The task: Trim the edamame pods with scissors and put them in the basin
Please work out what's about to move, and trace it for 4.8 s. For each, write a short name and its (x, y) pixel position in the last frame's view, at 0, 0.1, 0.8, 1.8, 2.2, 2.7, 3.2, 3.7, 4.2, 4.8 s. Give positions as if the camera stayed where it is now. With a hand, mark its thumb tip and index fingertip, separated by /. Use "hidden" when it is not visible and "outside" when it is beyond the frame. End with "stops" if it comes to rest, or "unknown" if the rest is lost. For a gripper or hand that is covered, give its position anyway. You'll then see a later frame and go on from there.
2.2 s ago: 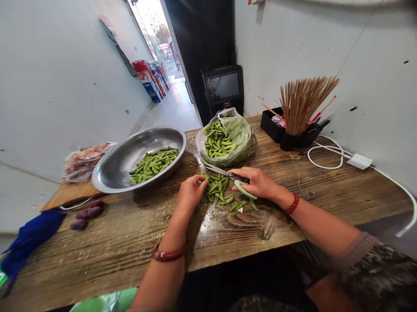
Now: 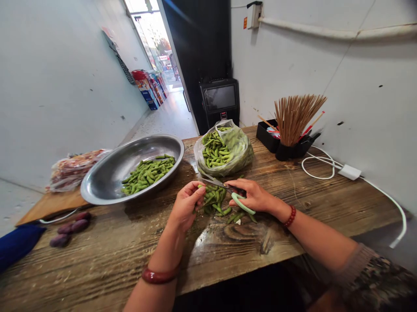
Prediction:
handful of edamame pods: (199, 187) (200, 188) (203, 193) hidden hidden (202, 190) (203, 194) (203, 194) (201, 191) (199, 197)
left hand: (208, 189)/(205, 189) (206, 188)/(203, 187) (214, 191)/(211, 191) (210, 192)/(210, 193) (212, 199)/(212, 199) (210, 189)/(209, 188) (217, 192)/(214, 191) (217, 194)/(215, 192) (212, 192)/(209, 191) (209, 189)/(205, 188)

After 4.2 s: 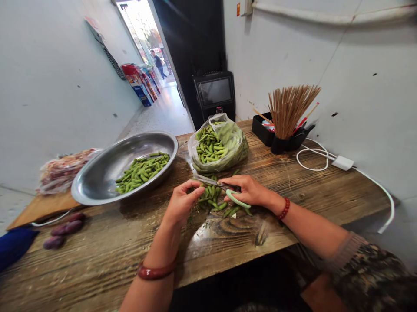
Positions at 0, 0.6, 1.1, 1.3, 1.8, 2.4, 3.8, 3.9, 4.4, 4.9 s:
handful of edamame pods: (195, 188) (193, 194) (197, 196) (198, 197) (193, 195) (190, 188) (195, 192) (195, 191) (194, 192) (190, 193)
right hand: (225, 201)/(219, 184) (225, 207)/(219, 183) (225, 207)/(219, 183) (224, 207)/(219, 184) (225, 203)/(219, 185) (225, 198)/(220, 181) (226, 209)/(217, 185) (226, 210)/(217, 186) (226, 207)/(218, 187) (225, 201)/(220, 183)

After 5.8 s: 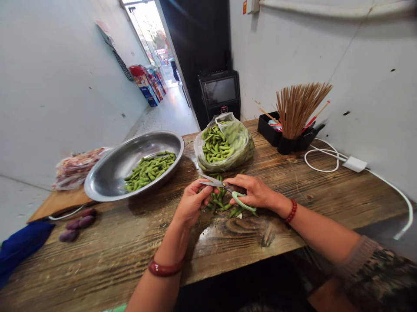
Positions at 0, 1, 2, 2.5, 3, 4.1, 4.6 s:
handful of edamame pods: (202, 190) (189, 193) (199, 190) (201, 188) (200, 189) (194, 187) (191, 183)
left hand: (214, 187)/(213, 185) (197, 179)/(196, 185) (208, 182)/(207, 186) (215, 186)/(216, 187) (215, 187)/(215, 187) (204, 185)/(200, 179) (203, 183)/(202, 178)
right hand: (231, 204)/(224, 183) (232, 194)/(227, 178) (231, 197)/(225, 181) (231, 208)/(223, 184) (231, 206)/(224, 186) (232, 199)/(225, 182) (232, 201)/(225, 184)

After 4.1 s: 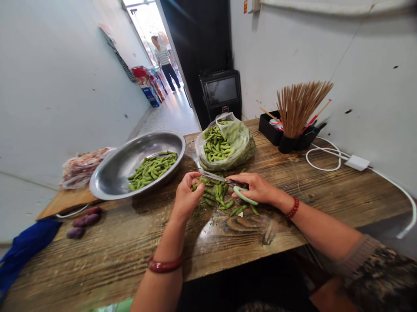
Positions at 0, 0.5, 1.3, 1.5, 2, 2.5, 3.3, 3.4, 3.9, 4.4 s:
handful of edamame pods: (195, 185) (192, 182) (191, 183) (192, 183) (202, 185) (204, 187) (178, 187) (162, 175) hidden hidden
left hand: (205, 184)/(201, 178) (204, 182)/(203, 177) (202, 180)/(203, 176) (200, 179)/(202, 179) (214, 184)/(215, 185) (217, 186)/(217, 192) (185, 171)/(184, 175) (169, 157)/(167, 164) (165, 154)/(168, 152) (214, 187)/(220, 185)

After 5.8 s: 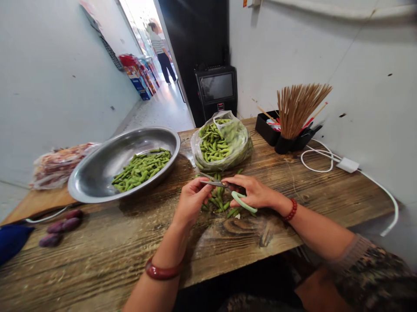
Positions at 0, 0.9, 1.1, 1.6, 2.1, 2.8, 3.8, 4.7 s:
handful of edamame pods: (203, 185) (204, 185) (202, 183) (203, 187) (205, 187) (204, 186) (216, 202) (199, 186)
left hand: (214, 186)/(213, 183) (213, 186)/(209, 184) (208, 183)/(202, 182) (212, 185)/(206, 184) (213, 186)/(209, 183) (212, 186)/(208, 183) (221, 208)/(226, 203) (211, 186)/(209, 182)
right hand: (231, 207)/(222, 183) (230, 202)/(223, 183) (230, 201)/(224, 179) (229, 205)/(223, 182) (230, 206)/(223, 182) (229, 205)/(223, 183) (231, 195)/(225, 177) (230, 204)/(222, 181)

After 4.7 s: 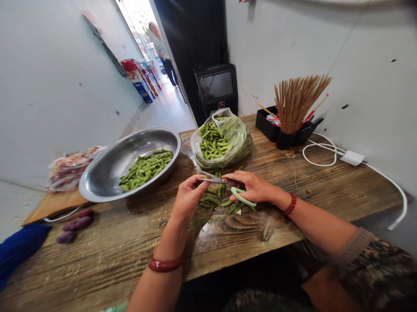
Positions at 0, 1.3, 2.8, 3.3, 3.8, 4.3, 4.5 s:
left hand: (210, 183)/(209, 179) (205, 180)/(201, 178) (215, 184)/(211, 183) (213, 184)/(209, 182) (214, 185)/(210, 183) (199, 176)/(198, 179) (204, 178)/(203, 180)
right hand: (230, 200)/(222, 178) (230, 199)/(223, 177) (230, 203)/(222, 180) (231, 200)/(222, 179) (231, 201)/(222, 180) (230, 191)/(225, 174) (230, 191)/(225, 175)

